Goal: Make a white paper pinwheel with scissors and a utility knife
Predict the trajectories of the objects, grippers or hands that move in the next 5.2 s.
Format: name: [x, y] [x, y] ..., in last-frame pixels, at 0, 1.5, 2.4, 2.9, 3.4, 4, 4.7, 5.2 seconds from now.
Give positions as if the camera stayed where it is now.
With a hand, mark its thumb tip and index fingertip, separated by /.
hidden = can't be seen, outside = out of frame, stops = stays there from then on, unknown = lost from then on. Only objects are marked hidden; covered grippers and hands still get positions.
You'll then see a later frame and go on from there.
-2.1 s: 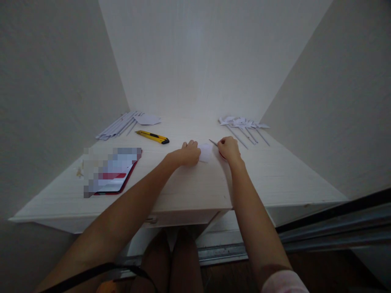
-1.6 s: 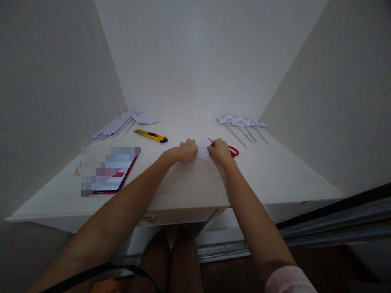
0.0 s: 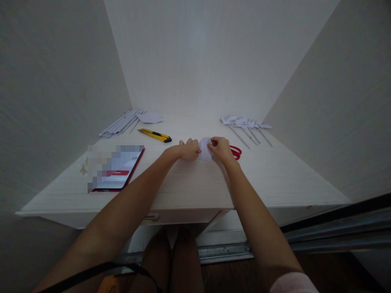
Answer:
right hand: [210, 145]/[208, 145] [208, 149]/[209, 149] [204, 149]/[201, 151] [204, 151]/[200, 152] [205, 151]/[200, 152] [205, 151]/[201, 152] [204, 151]/[201, 152] [206, 148]/[202, 147]

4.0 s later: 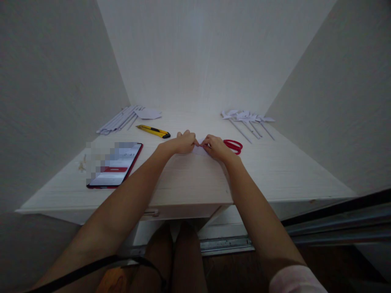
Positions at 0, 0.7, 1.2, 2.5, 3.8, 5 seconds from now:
right hand: [205, 146]/[200, 147] [204, 146]/[200, 147] [206, 143]/[202, 142] [205, 143]/[203, 141] [218, 149]/[214, 141] [215, 148]/[213, 136]

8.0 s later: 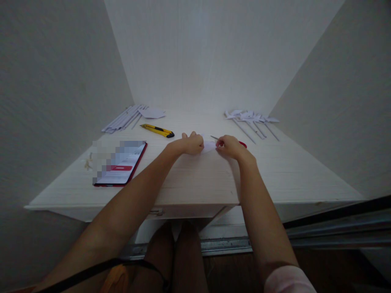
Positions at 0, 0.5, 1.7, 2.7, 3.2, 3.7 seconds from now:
right hand: [219, 148]/[216, 147] [224, 147]/[216, 145] [217, 150]/[217, 150] [211, 146]/[203, 145] [208, 148]/[201, 149] [208, 148]/[202, 147]

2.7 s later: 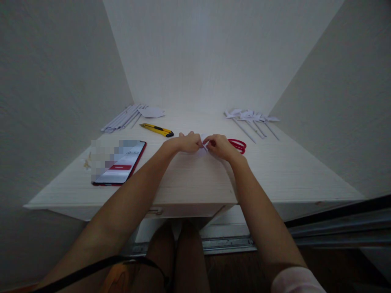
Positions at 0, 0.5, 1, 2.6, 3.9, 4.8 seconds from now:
yellow utility knife: [158, 129] [158, 129] [158, 129] [158, 129] [167, 96] [204, 132]
left hand: [197, 148]/[203, 150] [199, 149]/[200, 151] [195, 137]/[198, 139] [193, 147]/[200, 149] [202, 147]/[203, 147] [194, 145]/[202, 145]
right hand: [210, 145]/[202, 144] [208, 147]/[200, 148] [207, 147]/[202, 147] [222, 138]/[217, 137] [171, 106]/[172, 101] [203, 139]/[204, 143]

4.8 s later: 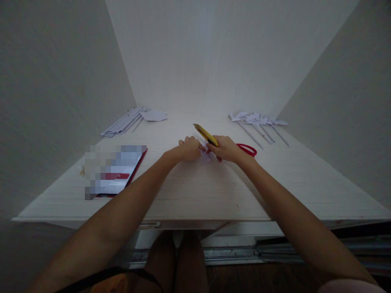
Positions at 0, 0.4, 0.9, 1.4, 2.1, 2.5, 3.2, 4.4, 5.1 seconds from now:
yellow utility knife: [209, 138] [209, 139] [211, 138] [211, 138] [210, 139] [210, 139] [232, 147] [232, 162] [231, 162]
left hand: [197, 152]/[206, 151] [200, 155]/[206, 157] [196, 147]/[204, 152] [198, 155]/[197, 156] [195, 155]/[204, 157] [190, 158]/[206, 158] [201, 160]/[207, 164] stops
right hand: [208, 145]/[208, 150] [209, 149]/[209, 152] [210, 148]/[209, 150] [210, 148]/[210, 150] [210, 148]/[209, 151] [210, 148]/[209, 152] [225, 146]/[227, 149] [220, 161]/[230, 169] [220, 163]/[229, 169]

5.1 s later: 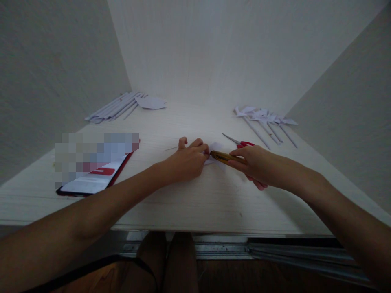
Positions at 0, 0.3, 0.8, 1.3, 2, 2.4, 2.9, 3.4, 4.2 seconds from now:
yellow utility knife: [238, 164] [237, 165] [237, 166] [237, 167] [237, 167] [255, 138] [220, 136] [215, 133] [215, 133]
left hand: [200, 160]/[208, 161] [200, 159]/[208, 162] [200, 160]/[208, 162] [201, 159]/[208, 163] [201, 160]/[206, 164] [201, 161]/[207, 164] [200, 159]/[207, 162] [200, 160]/[208, 159] [200, 144]/[199, 130]
right hand: [224, 163]/[233, 170] [225, 165]/[233, 171] [226, 165]/[234, 173] [227, 166]/[233, 174] [226, 167]/[232, 174] [248, 130]/[248, 140] [213, 130]/[217, 132] [211, 154]/[208, 148] [213, 148]/[209, 146]

